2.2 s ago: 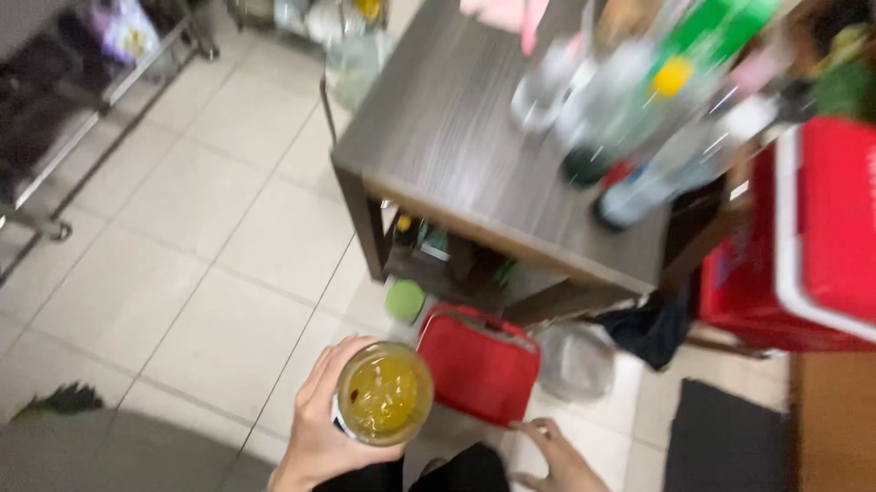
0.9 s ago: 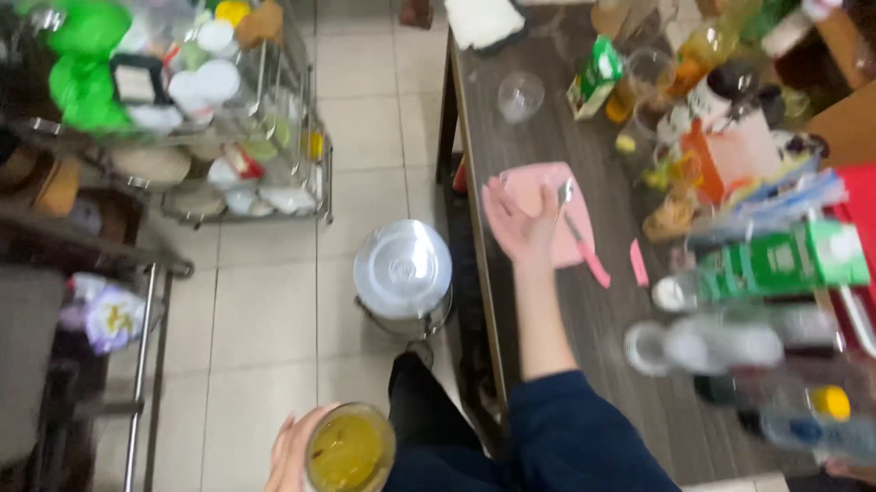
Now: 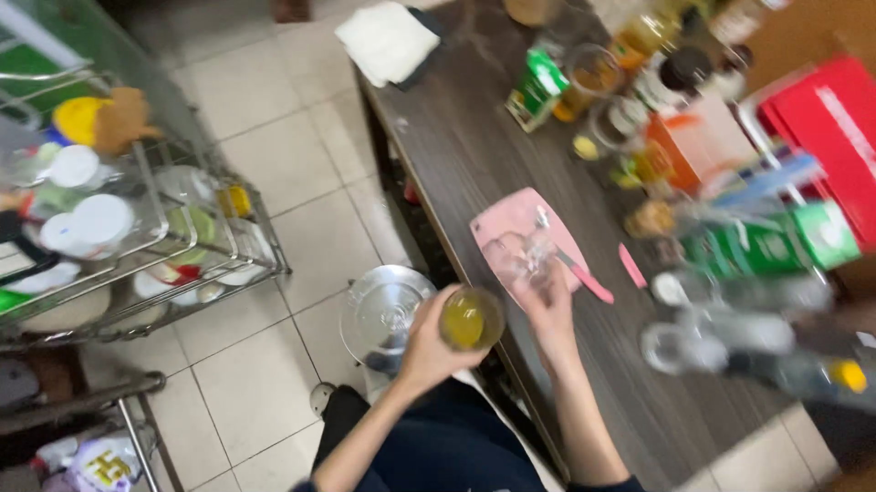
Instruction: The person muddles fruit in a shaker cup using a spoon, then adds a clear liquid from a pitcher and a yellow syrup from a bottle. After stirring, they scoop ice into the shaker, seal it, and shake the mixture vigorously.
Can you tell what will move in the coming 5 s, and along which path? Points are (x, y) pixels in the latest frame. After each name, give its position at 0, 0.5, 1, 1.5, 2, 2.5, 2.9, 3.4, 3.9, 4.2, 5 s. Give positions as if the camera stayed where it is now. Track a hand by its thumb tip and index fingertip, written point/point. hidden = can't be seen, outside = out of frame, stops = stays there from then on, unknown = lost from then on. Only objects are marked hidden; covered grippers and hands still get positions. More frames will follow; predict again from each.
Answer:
clear plastic shaker cup with yellow drink: (469, 320) (544, 362) (563, 372) (561, 372) (549, 371) (540, 354) (529, 367) (350, 445) outside outside outside
clear domed shaker strainer lid: (528, 262) (558, 358) (570, 366) (570, 368) (566, 372) (556, 350) (550, 385) (379, 473) outside outside outside
small clear shaker cap: hidden hidden hidden hidden (526, 219) (624, 373) (570, 414) outside outside outside outside
left hand: (486, 359)/(457, 291) (549, 389)/(546, 324) (578, 403)/(563, 331) (573, 392)/(558, 334) (564, 428)/(524, 337) (516, 334)/(513, 363) (529, 332)/(539, 349) (336, 406)/(359, 392) outside outside outside
right hand: (510, 280)/(531, 246) (531, 394)/(596, 343) (538, 388)/(583, 340) (540, 383)/(577, 345) (519, 241)/(540, 202) (620, 395)/(607, 351) (576, 431)/(550, 390) outside/(349, 463) outside outside unknown

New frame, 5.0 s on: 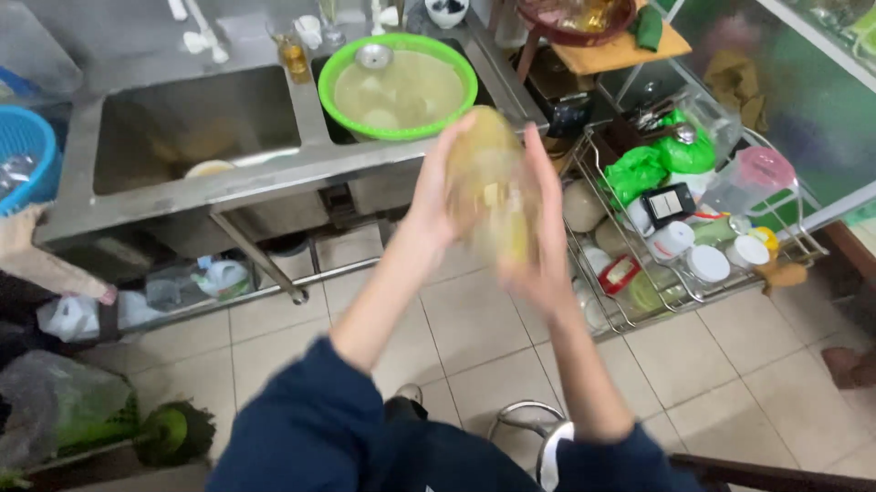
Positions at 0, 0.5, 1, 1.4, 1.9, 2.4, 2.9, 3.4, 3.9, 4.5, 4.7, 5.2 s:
clear plastic shaker cup with yellow drink: (483, 161) (523, 157) (521, 142) (530, 168) (535, 148) (550, 173) (524, 148) (563, 162) (567, 135) (567, 149) (552, 232) (555, 143)
clear domed shaker strainer lid: (501, 212) (504, 272) (526, 225) (510, 281) (543, 217) (525, 297) (529, 202) (535, 278) (569, 202) (564, 233) (517, 343) (558, 201)
small clear shaker cap: (512, 250) (494, 323) (525, 274) (497, 338) (545, 255) (511, 348) (528, 240) (520, 331) (567, 247) (561, 276) (504, 385) (558, 239)
left hand: (476, 121)/(496, 123) (510, 111)/(526, 118) (514, 118)/(537, 128) (511, 138)/(531, 138) (540, 113)/(529, 107) (527, 132)/(558, 150) (515, 127)/(538, 134) (533, 133)/(565, 133) (564, 114)/(571, 118) (550, 136)/(565, 127) (511, 202)/(524, 207) (544, 118)/(562, 124)
right hand: (509, 257)/(534, 125) (500, 355)/(556, 208) (520, 309)/(568, 148) (497, 323)/(569, 157) (535, 314)/(588, 148) (512, 325)/(599, 171) (506, 292)/(574, 158) (518, 312)/(582, 204) (539, 309)/(609, 164) (543, 328)/(603, 207) (603, 235)/(589, 248) (522, 301)/(605, 174)

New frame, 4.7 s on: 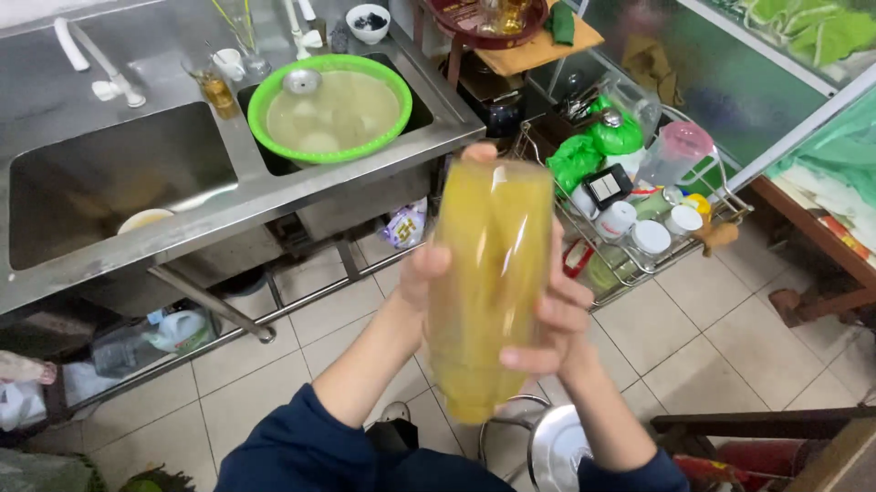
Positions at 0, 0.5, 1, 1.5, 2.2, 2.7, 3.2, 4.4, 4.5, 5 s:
clear plastic shaker cup with yellow drink: (493, 243) (472, 164) (469, 209) (460, 227) (554, 236) (552, 220) (484, 251) (503, 228) (521, 228) (491, 257)
clear domed shaker strainer lid: (476, 359) (485, 220) (464, 316) (530, 222) (597, 220) (624, 212) (547, 227) (562, 219) (538, 212) (564, 227)
small clear shaker cap: (471, 405) (493, 255) (461, 368) (574, 219) (624, 214) (662, 206) (576, 214) (591, 215) stops
left hand: (447, 222)/(461, 224) (460, 139)/(482, 139) (454, 163)/(491, 166) (449, 226)/(425, 233) (289, 235)/(286, 212) (267, 237)/(258, 223) (298, 239)/(292, 222) (342, 250)/(335, 234) (354, 247)/(344, 229) (365, 255)/(364, 239)
right hand: (540, 239)/(531, 252) (462, 329)/(523, 188) (478, 220)/(478, 175) (483, 226)/(594, 211) (631, 208)/(629, 195) (662, 208)/(664, 194) (590, 210)/(576, 199) (567, 209)/(596, 219) (565, 211)/(551, 214) (549, 221)/(564, 201)

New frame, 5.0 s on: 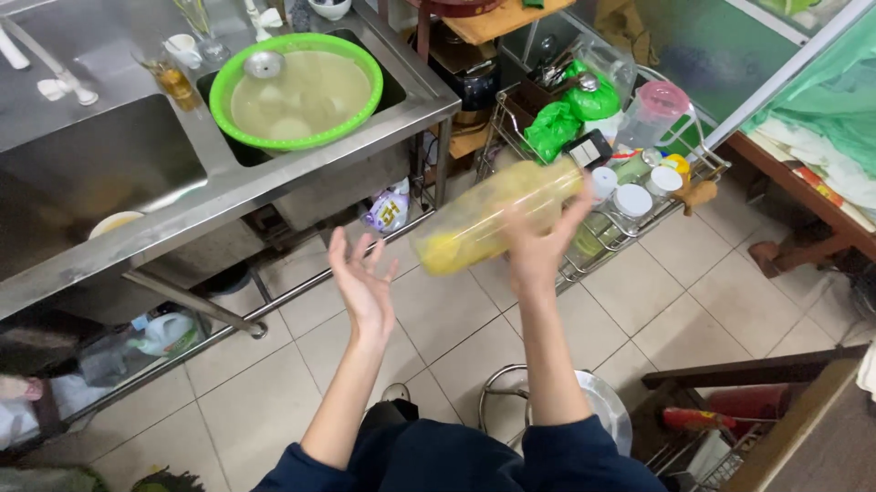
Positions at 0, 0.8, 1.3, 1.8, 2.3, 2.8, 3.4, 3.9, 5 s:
clear plastic shaker cup with yellow drink: (468, 232) (499, 209) (478, 203) (465, 210) (464, 220) (479, 199) (489, 214) (502, 229) (494, 234)
clear domed shaker strainer lid: (539, 195) (546, 192) (546, 182) (544, 177) (539, 181) (564, 185) (576, 190) (600, 220) (560, 222)
small clear shaker cap: (571, 178) (572, 181) (590, 172) (586, 162) (577, 165) (609, 179) (619, 178) (647, 220) (587, 218)
left hand: (339, 240)/(338, 225) (359, 240)/(369, 230) (335, 241)/(342, 208) (326, 242)/(329, 205) (330, 235)/(329, 196) (336, 239)/(337, 199) (341, 234)/(340, 197) (358, 234)/(354, 196) (374, 235)/(376, 203)
right hand: (523, 191)/(537, 169) (499, 205)/(611, 166) (511, 187)/(621, 163) (512, 178)/(598, 156) (515, 198)/(596, 160) (536, 188)/(630, 176) (549, 191)/(649, 180) (559, 213)/(653, 204) (564, 206)/(567, 196)

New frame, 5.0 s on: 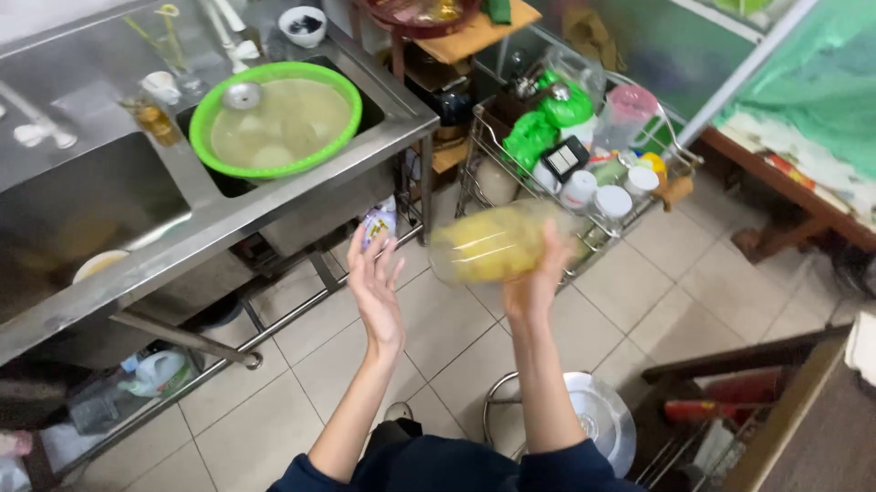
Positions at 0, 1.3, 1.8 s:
clear plastic shaker cup with yellow drink: (479, 247) (821, 466) outside
clear domed shaker strainer lid: (542, 231) (837, 481) outside
small clear shaker cap: (567, 225) outside outside
left hand: (360, 258)/(361, 226) (779, 488)/(852, 463) outside
right hand: (544, 215)/(546, 205) (830, 473)/outside outside

